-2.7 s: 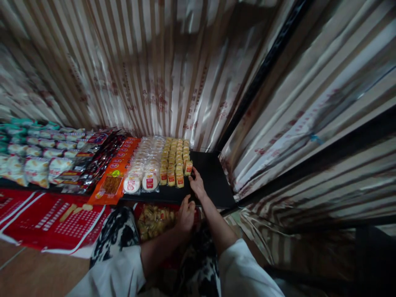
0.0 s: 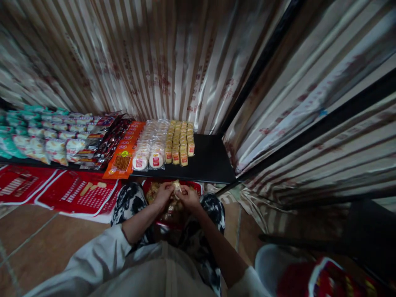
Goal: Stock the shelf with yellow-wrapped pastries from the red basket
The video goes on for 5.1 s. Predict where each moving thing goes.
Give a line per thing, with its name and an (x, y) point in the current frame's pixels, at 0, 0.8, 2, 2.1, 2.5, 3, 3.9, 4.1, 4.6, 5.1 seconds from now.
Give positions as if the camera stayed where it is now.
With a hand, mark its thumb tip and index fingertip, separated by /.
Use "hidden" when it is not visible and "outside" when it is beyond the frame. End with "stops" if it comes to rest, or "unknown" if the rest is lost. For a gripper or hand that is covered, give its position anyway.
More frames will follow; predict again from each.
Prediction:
yellow-wrapped pastry with red label: (177, 188) (182, 183) (193, 154) stops
right hand: (176, 191)/(176, 189) (186, 185)/(185, 180) (193, 155)/(195, 152) (193, 155)/(194, 152) (193, 154)/(194, 150) (193, 154)/(194, 151) (187, 186)/(184, 188) (179, 197)/(176, 196) (170, 205)/(168, 196) (168, 201)/(166, 198)

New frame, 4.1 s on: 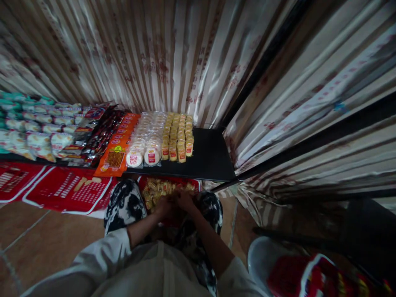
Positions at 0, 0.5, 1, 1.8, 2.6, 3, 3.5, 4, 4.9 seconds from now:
yellow-wrapped pastry with red label: hidden hidden hidden (172, 189) (195, 161) (191, 153) stops
left hand: (170, 202)/(173, 201) (160, 196)/(162, 190) (161, 199)/(166, 193) (166, 188)/(167, 182) (189, 168)/(193, 157) (184, 170)/(190, 161) (184, 171)/(190, 161) (183, 174)/(189, 167) (156, 194)/(157, 186)
right hand: (176, 194)/(173, 192) (167, 202)/(165, 192) (164, 197)/(163, 194) (177, 193)/(175, 194) (196, 163)/(196, 159) (192, 155)/(193, 152) stops

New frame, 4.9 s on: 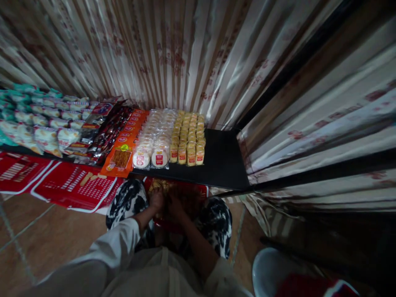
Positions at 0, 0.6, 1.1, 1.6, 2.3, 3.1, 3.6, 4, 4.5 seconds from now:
yellow-wrapped pastry with red label: hidden hidden (175, 193) (185, 189) (183, 163) (185, 159) stops
left hand: (161, 196)/(162, 188) (165, 190)/(164, 184) (172, 190)/(171, 182) (181, 188)/(183, 182) (179, 164)/(178, 158) (181, 160)/(179, 156) (181, 163)/(176, 153) (182, 170)/(185, 162) (181, 171)/(185, 160)

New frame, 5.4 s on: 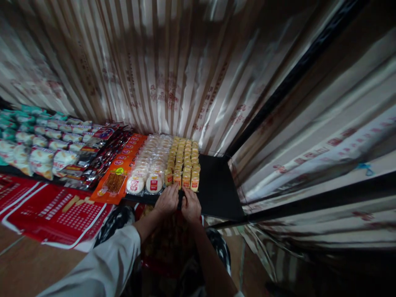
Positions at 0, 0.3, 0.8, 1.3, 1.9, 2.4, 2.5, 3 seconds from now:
left hand: (178, 196)/(180, 186) (178, 196)/(181, 186) (177, 195)/(180, 185) (177, 198)/(184, 188) (186, 198)/(189, 186) stops
right hand: (186, 198)/(182, 187) (188, 200)/(186, 186) (185, 198)/(183, 184) (188, 200)/(185, 184) (190, 197)/(190, 185) (199, 179)/(200, 175) (196, 179)/(198, 175) (200, 180)/(199, 174)

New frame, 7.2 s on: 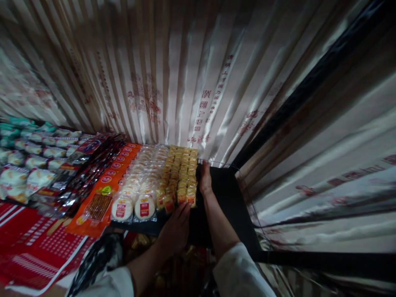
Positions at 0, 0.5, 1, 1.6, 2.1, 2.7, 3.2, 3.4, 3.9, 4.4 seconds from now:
left hand: (189, 227)/(192, 213) (181, 227)/(187, 217) (167, 223)/(167, 202) (165, 221)/(168, 203) (159, 205)/(159, 191) (160, 202)/(161, 188) (160, 212)/(162, 196) (162, 217)/(165, 198) (162, 227)/(167, 206) (161, 225)/(168, 204)

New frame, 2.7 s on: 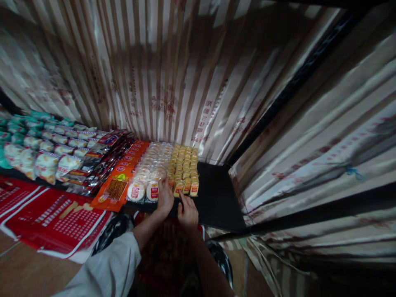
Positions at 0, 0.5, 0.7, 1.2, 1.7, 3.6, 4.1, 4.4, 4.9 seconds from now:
yellow-wrapped pastry with red label: hidden hidden hidden hidden hidden hidden (179, 220) (184, 212) (186, 193)
left hand: (168, 187)/(169, 177) (168, 195)/(170, 183) (170, 199)/(172, 185) (170, 207)/(174, 191) (170, 205)/(175, 190) unknown
right hand: (182, 205)/(180, 190) (182, 205)/(180, 190) (182, 205)/(179, 191) (184, 206)/(181, 191) (183, 207)/(178, 192) (169, 246)/(168, 233) (184, 220)/(184, 213) (186, 215)/(187, 206) (189, 197)/(192, 187)

